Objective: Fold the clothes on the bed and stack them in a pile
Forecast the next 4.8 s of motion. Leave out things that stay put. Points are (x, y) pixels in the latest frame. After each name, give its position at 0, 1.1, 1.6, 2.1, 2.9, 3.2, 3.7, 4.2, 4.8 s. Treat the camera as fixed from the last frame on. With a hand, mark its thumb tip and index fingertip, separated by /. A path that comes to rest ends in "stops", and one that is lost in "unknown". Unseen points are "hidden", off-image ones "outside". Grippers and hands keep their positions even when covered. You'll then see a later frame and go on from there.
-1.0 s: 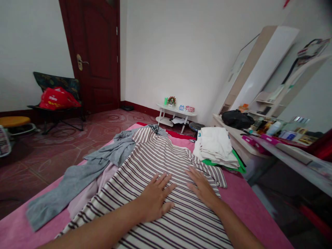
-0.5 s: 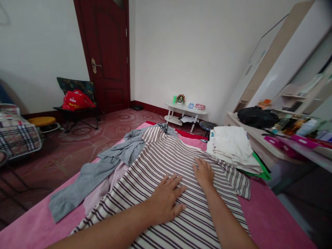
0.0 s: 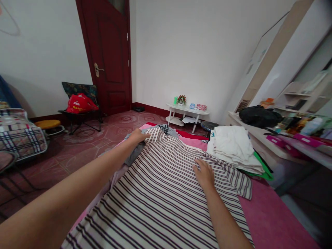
black and white striped T-shirt: (171, 183) (176, 210) (183, 206) (189, 195) (192, 186) (190, 185) (197, 195) (196, 197) (186, 224)
left hand: (150, 136)/(142, 133) (97, 237)/(109, 221) outside (182, 180)/(188, 170) (184, 191)/(189, 174) (184, 186)/(186, 171) (185, 187)/(187, 173) (184, 186)/(187, 173) (186, 180)/(187, 166)
right hand: (195, 165)/(195, 160) (190, 168)/(195, 163) (198, 143)/(198, 144) (202, 159)/(208, 153) (188, 137)/(187, 138) (177, 144)/(178, 140) (223, 169)/(221, 164) (232, 163)/(234, 164) outside

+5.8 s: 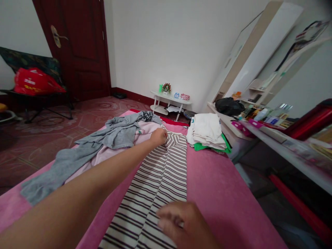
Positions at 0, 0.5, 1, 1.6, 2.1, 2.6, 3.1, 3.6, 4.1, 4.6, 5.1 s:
black and white striped T-shirt: (162, 180) (159, 172) (161, 169) (158, 174) (161, 174) (165, 176) (169, 168) (172, 174) stops
left hand: (164, 138)/(168, 137) (169, 137)/(169, 134) (172, 134)/(175, 133) (135, 172)/(154, 168) unknown

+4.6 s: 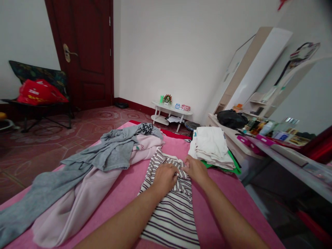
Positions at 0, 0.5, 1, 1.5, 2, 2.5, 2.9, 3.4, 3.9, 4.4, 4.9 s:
black and white striped T-shirt: (173, 202) (172, 200) (172, 201) (172, 202) (166, 204) (172, 200) (168, 199) (176, 199) (184, 179) (172, 165) (172, 165)
left hand: (175, 176)/(178, 174) (174, 176)/(177, 173) (174, 174)/(176, 172) (177, 172)/(182, 172) (163, 158)/(167, 154) (167, 167)/(170, 164) (160, 166)/(154, 150) (166, 171)/(164, 168) (174, 147)/(167, 137) (153, 164)/(155, 167) (162, 169)/(157, 167)
right hand: (184, 168)/(184, 165) (194, 163)/(192, 165) (187, 160)/(185, 159) (180, 160)/(177, 155) (170, 189)/(171, 167) (189, 169)/(192, 166) (183, 172)/(184, 174) (193, 166)/(190, 166) (214, 159)/(211, 153) (198, 172)/(196, 174) (184, 174)/(185, 166)

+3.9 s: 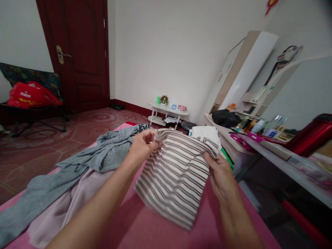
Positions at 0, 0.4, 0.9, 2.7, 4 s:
black and white striped T-shirt: (175, 173) (167, 162) (167, 163) hidden (210, 143)
left hand: (167, 145)/(161, 136) (150, 163)/(151, 166) (159, 167)/(153, 166) (171, 169)/(169, 177) (170, 174)/(172, 177)
right hand: (204, 155)/(202, 149) (192, 169)/(190, 171) (180, 172)/(181, 164) unknown

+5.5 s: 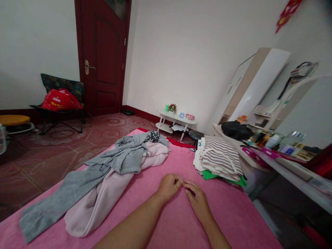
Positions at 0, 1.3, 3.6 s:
gray long-sleeve shirt: (108, 163) (108, 163) (163, 192)
left hand: (181, 182)/(182, 185) (177, 184)/(182, 185) (213, 238)/(227, 243)
right hand: (187, 190)/(182, 186) (182, 184)/(178, 184) (201, 176)/(194, 172)

